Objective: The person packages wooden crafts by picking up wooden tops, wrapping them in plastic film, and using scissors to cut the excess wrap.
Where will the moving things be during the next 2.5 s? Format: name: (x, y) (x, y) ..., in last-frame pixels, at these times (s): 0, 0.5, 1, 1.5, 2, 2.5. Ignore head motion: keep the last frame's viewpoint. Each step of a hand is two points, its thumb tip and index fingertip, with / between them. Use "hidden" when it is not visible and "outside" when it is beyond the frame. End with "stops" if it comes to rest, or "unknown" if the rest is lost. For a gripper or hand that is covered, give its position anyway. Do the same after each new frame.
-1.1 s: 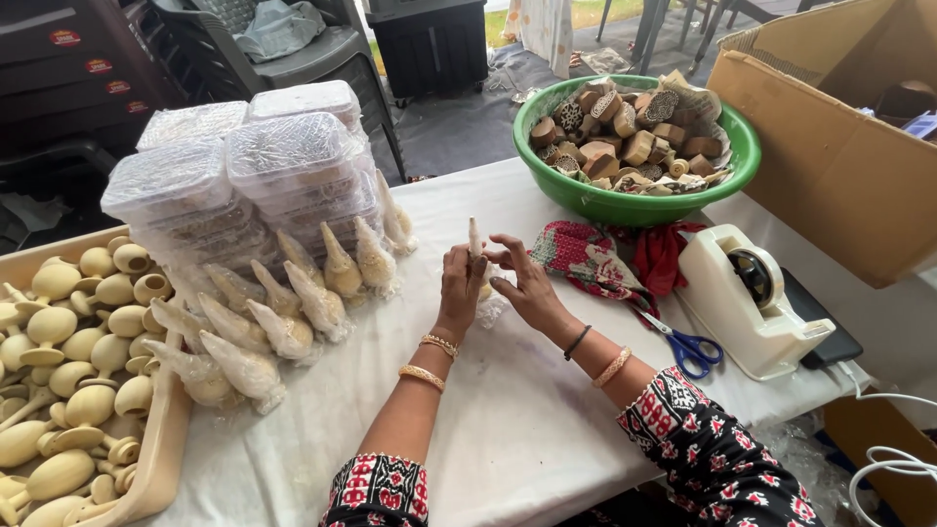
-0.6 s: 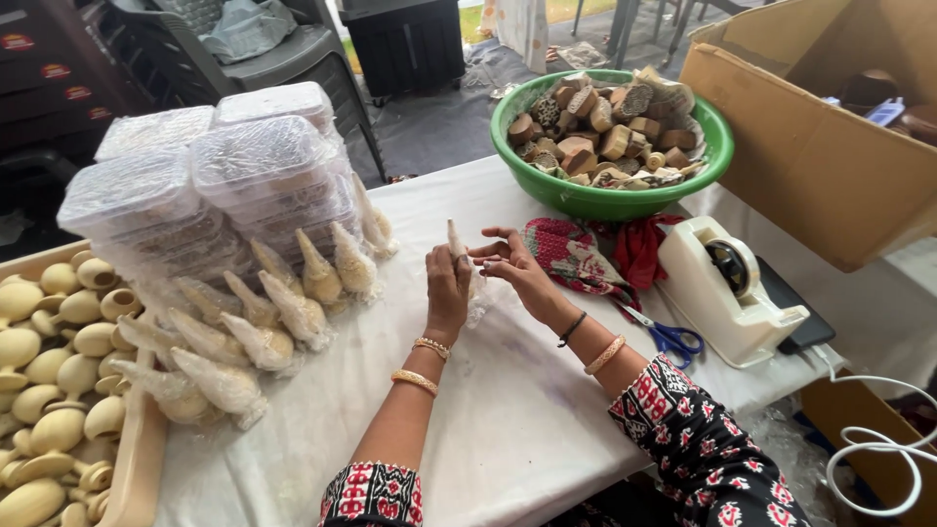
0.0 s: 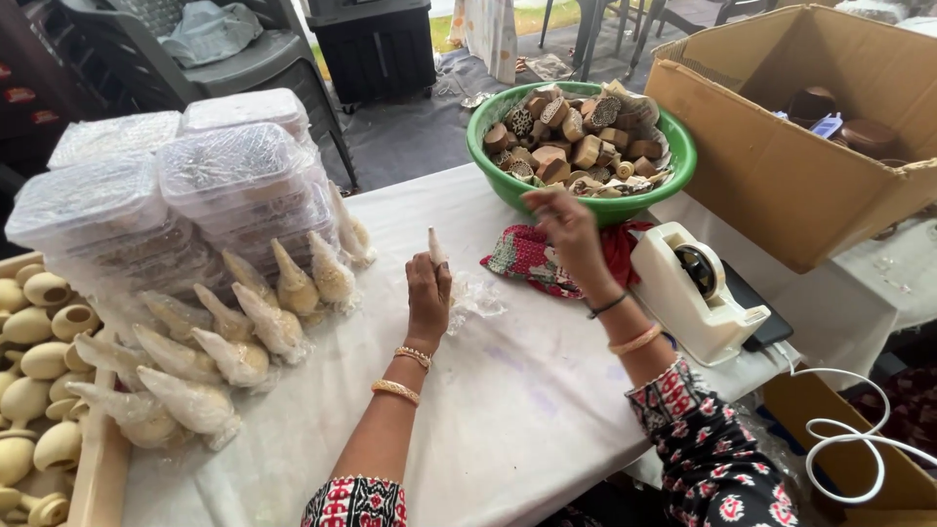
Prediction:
right hand: (539, 210)/(528, 203) (465, 283)/(447, 264) (467, 287)/(446, 263) (509, 238)/(505, 219) (543, 200)/(545, 190) (539, 192)/(550, 175)

